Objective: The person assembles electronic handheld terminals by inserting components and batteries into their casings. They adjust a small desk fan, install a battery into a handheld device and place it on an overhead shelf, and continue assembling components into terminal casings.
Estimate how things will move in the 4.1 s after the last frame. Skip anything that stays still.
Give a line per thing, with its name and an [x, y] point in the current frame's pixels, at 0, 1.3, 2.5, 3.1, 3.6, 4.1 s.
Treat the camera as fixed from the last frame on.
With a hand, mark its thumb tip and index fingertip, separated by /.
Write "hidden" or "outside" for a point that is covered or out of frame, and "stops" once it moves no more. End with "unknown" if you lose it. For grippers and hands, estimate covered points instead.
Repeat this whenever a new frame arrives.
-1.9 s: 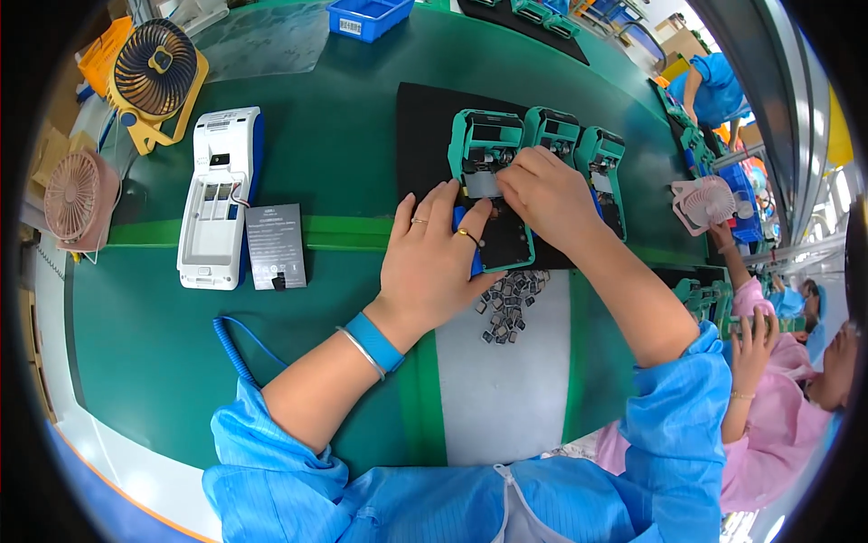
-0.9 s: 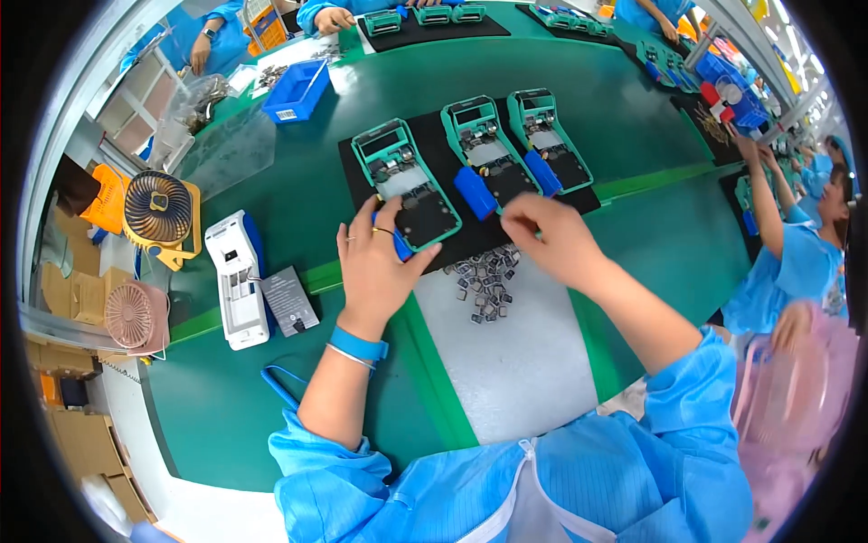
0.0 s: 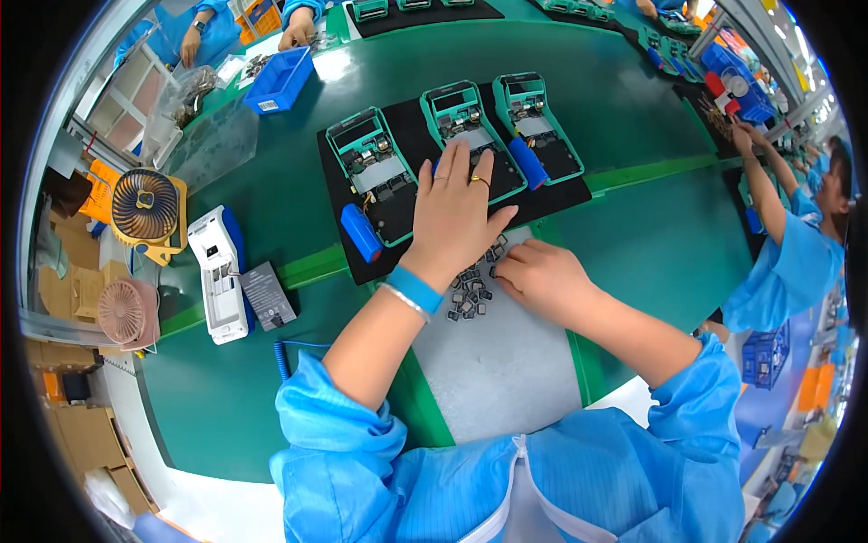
small metal component: [494, 273] [470, 140] hidden hidden hidden hidden
small metal component: hidden hidden [497, 263] [505, 266] [558, 136] [538, 127]
left hand: [506, 206]/[488, 154] [494, 219]/[480, 178] [490, 213]/[476, 175] [557, 204]/[544, 152] stops
right hand: [510, 284]/[510, 276] [489, 150]/[484, 146] [508, 278]/[510, 269] [528, 284]/[525, 277] [570, 143]/[570, 138] [551, 140]/[552, 135]

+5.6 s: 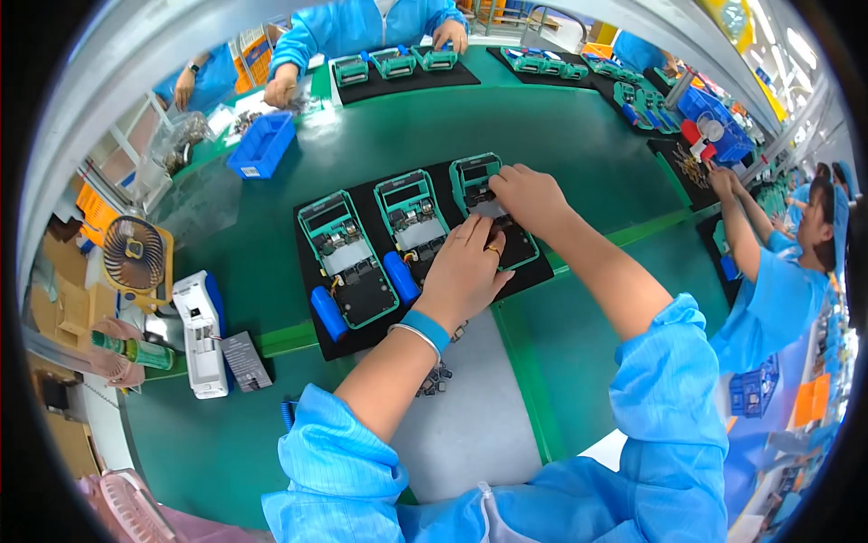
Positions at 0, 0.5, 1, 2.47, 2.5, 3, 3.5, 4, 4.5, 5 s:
black foam tray with three green terminal casings: [418, 251] [420, 258] [446, 252] [161, 233] stops
white and blue handheld terminal: [202, 334] [202, 334] [202, 334] [146, 272] [147, 268] [147, 197] [125, 190] [94, 204] [90, 213] [118, 211]
flat black battery: [245, 361] [245, 361] [245, 361] [245, 361] [245, 361] [170, 208] [152, 221] [144, 247] [148, 269] [188, 271]
left hand: [502, 275]/[498, 235] [313, 280]/[301, 269] [362, 270]/[366, 258] [136, 289]/[142, 292] [136, 288]/[144, 290] [124, 232]/[146, 219] [117, 227]/[140, 210] [74, 260]/[103, 230] [77, 257]/[98, 234] [84, 253]/[98, 231]
right hand: [506, 200]/[503, 191] [537, 260]/[532, 250] [590, 289]/[590, 273] [203, 319]/[195, 276] [190, 317]/[186, 274] [165, 237]/[178, 183] [116, 248]/[150, 187] [107, 246]/[134, 176] [105, 225]/[137, 196] [132, 243]/[182, 200]

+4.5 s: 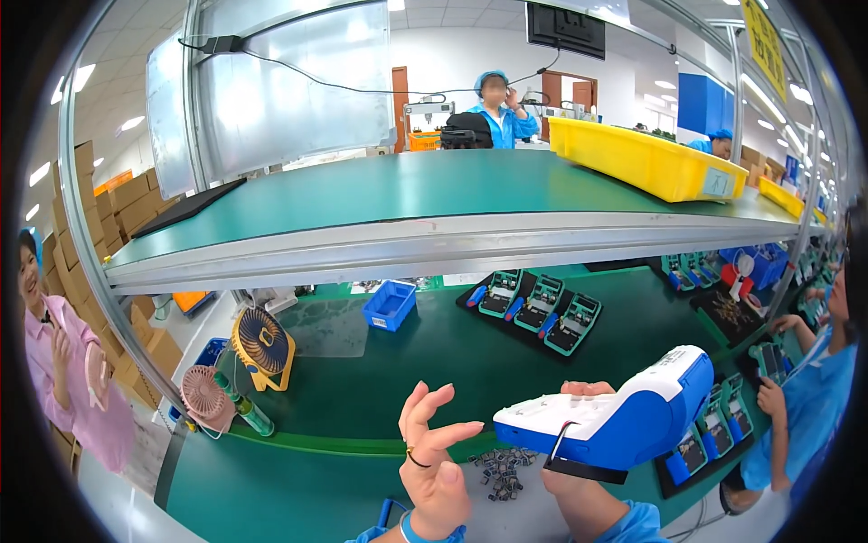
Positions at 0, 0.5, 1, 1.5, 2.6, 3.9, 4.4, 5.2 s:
white and blue handheld terminal: [610, 414] [618, 415] [622, 411] [623, 406] [575, 392] [491, 378] [500, 386] [482, 375]
flat black battery: [586, 470] [583, 469] [581, 466] [577, 465] [601, 434] [539, 444] [525, 441] [503, 426]
left hand: [459, 462]/[484, 427] [485, 457]/[496, 426] [525, 457]/[511, 403] [534, 459]/[529, 413] [513, 414]/[531, 407] [449, 426]/[503, 382] [458, 440]/[509, 396] [511, 438]/[486, 393]
right hand: [574, 426]/[584, 394] [603, 446]/[616, 402] [596, 471]/[622, 419] [575, 456]/[620, 396] [589, 456]/[555, 370] [556, 455]/[540, 441] [512, 492]/[527, 420] [540, 458]/[547, 387]

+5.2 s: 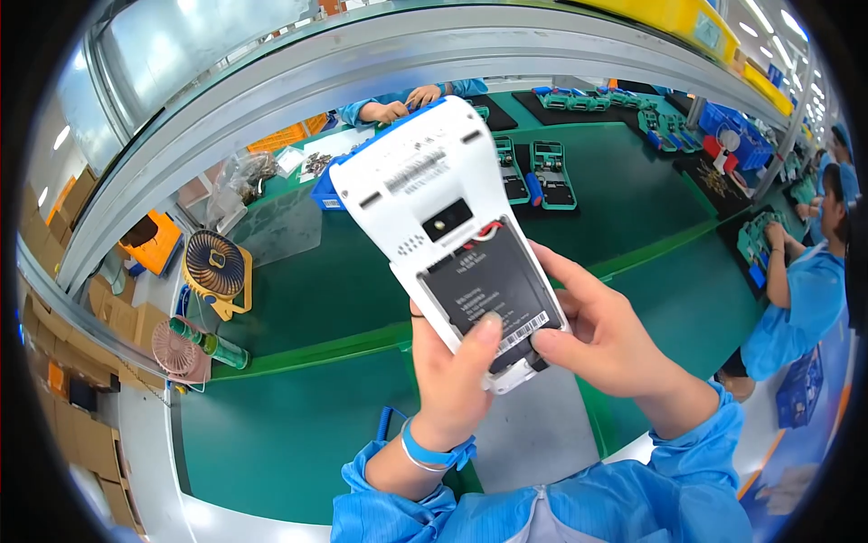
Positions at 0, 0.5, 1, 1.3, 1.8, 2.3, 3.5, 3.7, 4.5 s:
black foam tray with three green terminal casings: [532, 179] [532, 179] [532, 179] [532, 179] [532, 179] [532, 179] [532, 179] [532, 179] [496, 208]
white and blue handheld terminal: [445, 238] [452, 261] [442, 266] [343, 256] [60, 162] [87, 129] [114, 130] stops
flat black battery: [491, 296] [492, 314] [473, 327] [363, 338] [59, 177] hidden hidden hidden hidden
left hand: [492, 316]/[454, 260] [485, 325]/[450, 276] [485, 363]/[440, 312] [361, 402]/[331, 357] [62, 187]/[58, 189] [83, 145]/[85, 151] [90, 191]/[105, 171] [369, 357]/[372, 319] [402, 242]/[399, 246]
right hand: [534, 341]/[530, 245] [537, 352]/[529, 263] [504, 366]/[492, 291] [427, 410]/[398, 301] [414, 474]/[391, 462] unknown

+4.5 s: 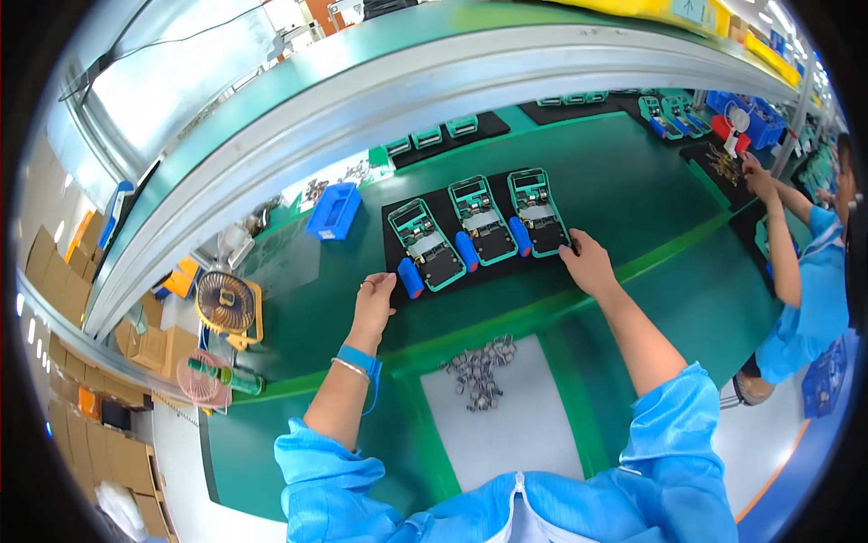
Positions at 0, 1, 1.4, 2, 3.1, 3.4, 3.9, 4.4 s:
black foam tray with three green terminal casings: [477, 233] [469, 293] stops
small metal component: hidden hidden [503, 389] [504, 380] [436, 296] hidden hidden hidden
left hand: [392, 273]/[392, 274] outside/[420, 533] [430, 388]/[407, 352] [452, 365]/[443, 332] [458, 366]/[448, 332] [458, 367]/[447, 333] [446, 356]/[435, 313] [504, 331]/[497, 295]
right hand: [564, 248]/[574, 232] [499, 391]/[504, 383] [517, 393]/[509, 388] [517, 390]/[517, 386] [454, 304]/[448, 300] [450, 296]/[440, 289] [498, 392]/[500, 385] [514, 375]/[519, 367]

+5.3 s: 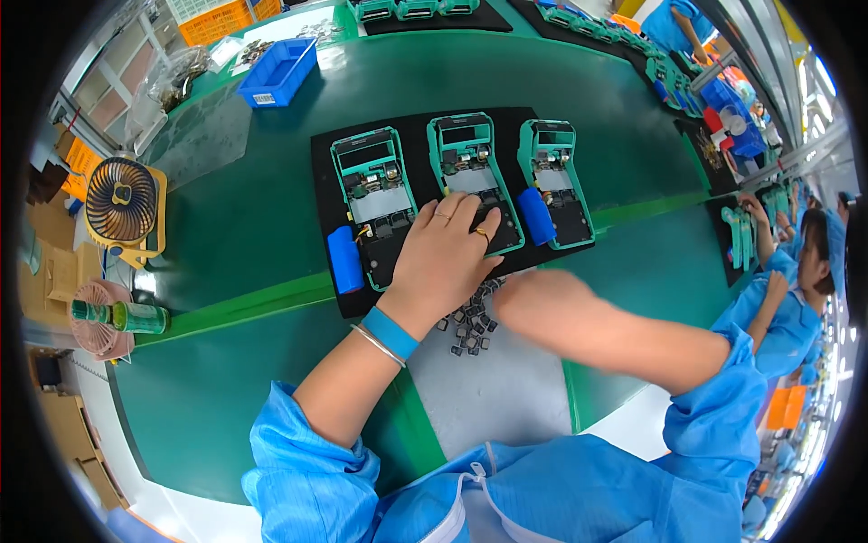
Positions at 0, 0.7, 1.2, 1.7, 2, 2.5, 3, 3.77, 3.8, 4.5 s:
small metal component: [496, 299] [483, 169] hidden hidden hidden hidden hidden hidden hidden hidden
small metal component: hidden hidden hidden [499, 283] [508, 284] [507, 291] [555, 175] hidden hidden hidden
left hand: [490, 260]/[492, 213] [497, 257]/[494, 212] [493, 258]/[495, 213] [487, 255]/[491, 211] [477, 256]/[483, 211] [558, 246]/[563, 199] [546, 240]/[547, 195] [548, 241]/[547, 196] [548, 242]/[547, 196] [339, 271]/[317, 246]
right hand: [525, 308]/[521, 301] [500, 186]/[499, 181] [495, 173]/[491, 162] [510, 302]/[507, 289] [515, 296]/[518, 289] [524, 313]/[524, 305] [563, 186]/[561, 179] [549, 171]/[548, 163] [550, 168]/[548, 160] [569, 230]/[572, 206]

